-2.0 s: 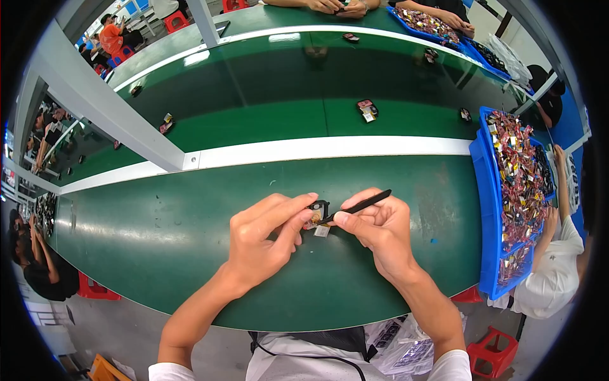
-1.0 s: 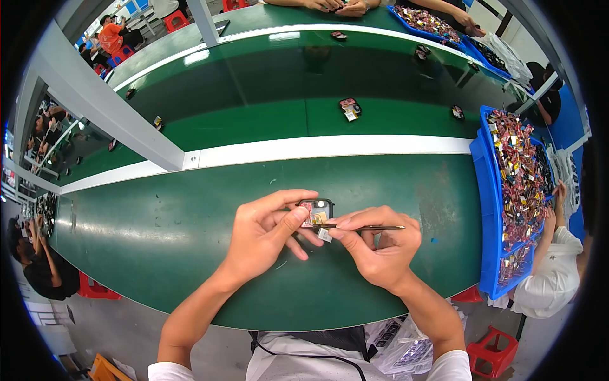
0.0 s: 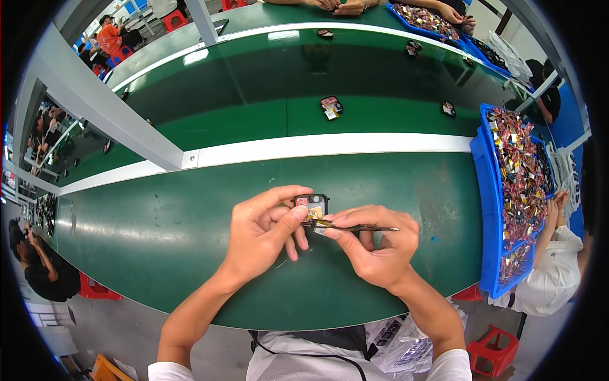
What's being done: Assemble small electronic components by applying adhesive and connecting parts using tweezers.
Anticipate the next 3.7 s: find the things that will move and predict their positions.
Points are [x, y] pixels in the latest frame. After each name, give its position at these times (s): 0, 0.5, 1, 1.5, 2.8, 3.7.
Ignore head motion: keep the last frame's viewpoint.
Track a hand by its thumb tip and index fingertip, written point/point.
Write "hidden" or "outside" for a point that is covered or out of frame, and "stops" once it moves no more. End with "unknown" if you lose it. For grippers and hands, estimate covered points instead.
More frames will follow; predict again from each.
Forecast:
black tweezers: [356, 228] [344, 244] [355, 223] [354, 226] [357, 207] [355, 204]
small black electronic module: [311, 210] [311, 212] [294, 163] [169, 126] stops
small black electronic module: [331, 107] [331, 107] [331, 107] [331, 107] [311, 205] [315, 207]
left hand: [303, 211]/[309, 192] [309, 216]/[312, 198] [280, 156]/[280, 149] [280, 92]/[278, 88] [304, 201]/[302, 195] [307, 206]/[305, 195]
right hand: [333, 228]/[340, 223] [334, 239]/[330, 239] [340, 221]/[341, 219] [337, 219]/[343, 219] [337, 214]/[345, 204] [340, 211]/[345, 199]

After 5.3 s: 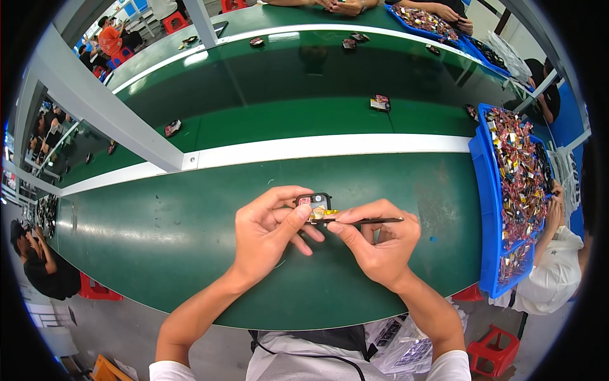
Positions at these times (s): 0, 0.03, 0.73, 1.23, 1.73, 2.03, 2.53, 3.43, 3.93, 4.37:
black tweezers: [360, 221] [360, 221] [357, 225] [348, 238] [342, 248] [347, 226] [343, 230] [336, 233] stops
small black electronic module: [313, 208] [313, 208] [310, 206] [312, 209] [315, 211] [315, 184] [275, 154] [214, 110] stops
small black electronic module: [381, 103] [381, 103] [381, 103] [381, 103] [381, 103] [381, 103] [381, 103] [381, 103] [329, 101] [324, 100]
left hand: [306, 206]/[311, 192] [306, 206]/[311, 192] [302, 204]/[309, 190] [305, 207]/[310, 196] [310, 209]/[309, 200] [298, 175]/[296, 171] [271, 89]/[268, 84] [302, 112]/[293, 116] [316, 102]/[299, 113] [305, 100]/[293, 109]
right hand: [337, 223]/[343, 219] [337, 223]/[343, 219] [334, 225]/[341, 221] [335, 233]/[333, 233] [334, 239]/[330, 241] [338, 222]/[338, 222] [332, 223]/[337, 224] [327, 227]/[329, 228] stops

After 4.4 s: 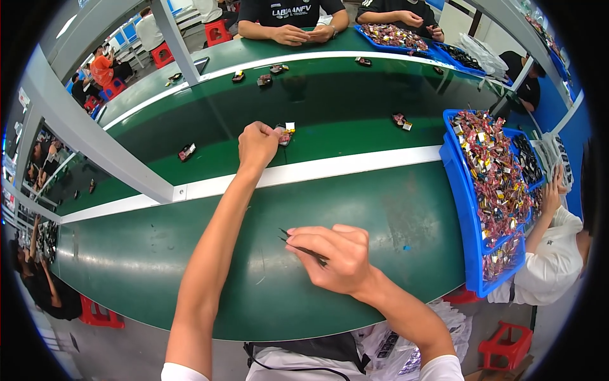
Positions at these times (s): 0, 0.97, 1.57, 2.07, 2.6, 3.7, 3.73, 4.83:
black tweezers: [304, 248] [322, 229] [323, 226] [322, 226] [326, 222] [320, 242] [320, 242] [328, 232]
small black electronic module: [284, 134] [246, 228] [252, 229] [253, 230] [260, 231] [265, 227] stops
left hand: [279, 131]/[269, 140] [275, 224]/[274, 221] [275, 224]/[275, 221] [276, 225]/[276, 222] [276, 222]/[286, 222] [273, 220]/[288, 213] [274, 220]/[288, 213] [276, 227]/[284, 212]
right hand: [297, 244]/[297, 243] [305, 237]/[312, 227] [305, 235]/[312, 226] [305, 235]/[312, 226] [309, 232]/[315, 224] [306, 241]/[308, 239] [305, 242]/[307, 240] [309, 237]/[316, 228]

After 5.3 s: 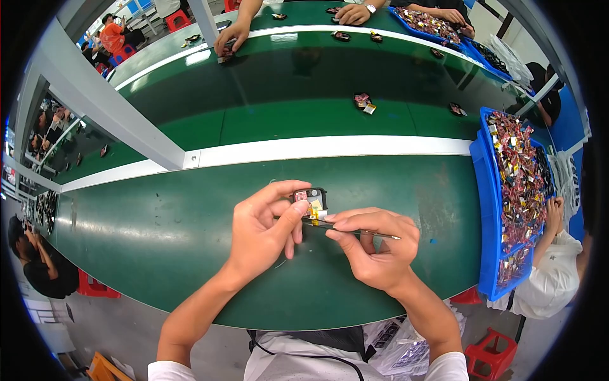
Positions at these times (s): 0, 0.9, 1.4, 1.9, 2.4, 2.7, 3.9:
black tweezers: [354, 230] [350, 238] [345, 234] [351, 217] [350, 219] [357, 215] [350, 212]
small black electronic module: [311, 205] [316, 209] [319, 209] [246, 165] [173, 119] stops
small black electronic module: [364, 102] [364, 102] [364, 102] [364, 102] [333, 102] [328, 119] [304, 218]
left hand: [304, 204]/[308, 186] [311, 209]/[313, 193] [309, 203]/[313, 190] [235, 87]/[230, 85] [312, 97]/[305, 96] [298, 117]/[292, 118] [303, 217]/[300, 205]
right hand: [334, 230]/[342, 226] [335, 231]/[336, 233] [332, 226]/[332, 228] [336, 213]/[343, 210] [335, 215]/[341, 212] [337, 217]/[346, 211] [333, 222]/[340, 213]

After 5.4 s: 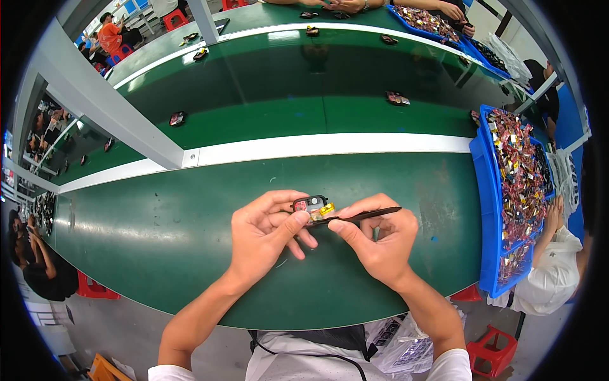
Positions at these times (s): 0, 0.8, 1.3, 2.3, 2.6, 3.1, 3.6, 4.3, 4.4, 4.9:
black tweezers: [358, 216] [346, 240] [358, 211] [343, 229] [353, 220] [350, 212] [347, 211] [351, 209] [351, 211] [352, 225]
small black electronic module: [311, 209] [312, 212] [277, 125] [214, 106] stops
small black electronic module: [397, 98] [397, 98] [397, 98] [367, 98] [328, 173] [298, 217] [297, 216] [306, 215] [305, 216] [309, 220]
left hand: [303, 212]/[306, 195] [306, 213]/[307, 200] [267, 123]/[266, 121] [339, 95]/[336, 97] [298, 168]/[298, 167] [298, 215]/[302, 205] [299, 216]/[301, 205] [299, 214]/[304, 204] [298, 214]/[302, 204] [296, 211]/[312, 205]
right hand: [335, 222]/[343, 218] [331, 233]/[331, 236] [342, 212]/[348, 210] [327, 224]/[333, 222] [334, 224]/[344, 217] [332, 219]/[338, 210] [331, 219]/[337, 210] [332, 218]/[337, 210] [331, 222]/[336, 214] [332, 227]/[338, 226]

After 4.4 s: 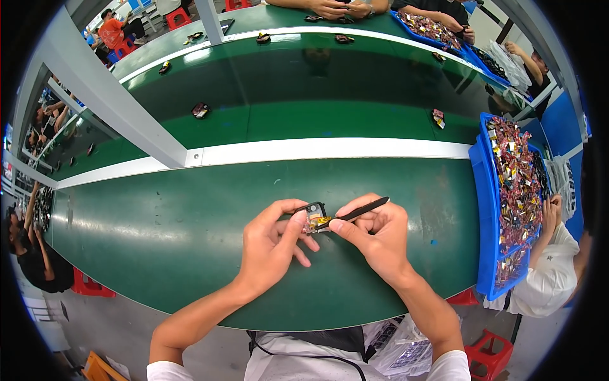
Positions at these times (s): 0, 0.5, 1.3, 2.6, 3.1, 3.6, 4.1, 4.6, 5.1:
black tweezers: [354, 213] [356, 227] [353, 226] [345, 251] [352, 240] [347, 244] [349, 230] [332, 239] [324, 243]
small black electronic module: [314, 217] [318, 221] [315, 224] [315, 219] [321, 219] [319, 218] [324, 185] [285, 136] [252, 97]
small black electronic module: [438, 118] [438, 118] [438, 118] [438, 118] [438, 118] [438, 118] [438, 118] [438, 118] [397, 114]
left hand: [302, 215]/[306, 205] [301, 213]/[316, 207] [302, 224]/[311, 207] [307, 221]/[313, 204] [310, 220]/[313, 204] [305, 219]/[307, 204] [298, 181]/[302, 176] [269, 74]/[270, 65] [366, 105]/[366, 101]
right hand: [335, 224]/[340, 216] [336, 229]/[342, 228] [333, 232]/[341, 226] [334, 246]/[332, 246] [334, 237]/[336, 238] [334, 240]/[334, 241] [338, 225]/[343, 225] [328, 231]/[332, 231] [324, 239]/[324, 234]

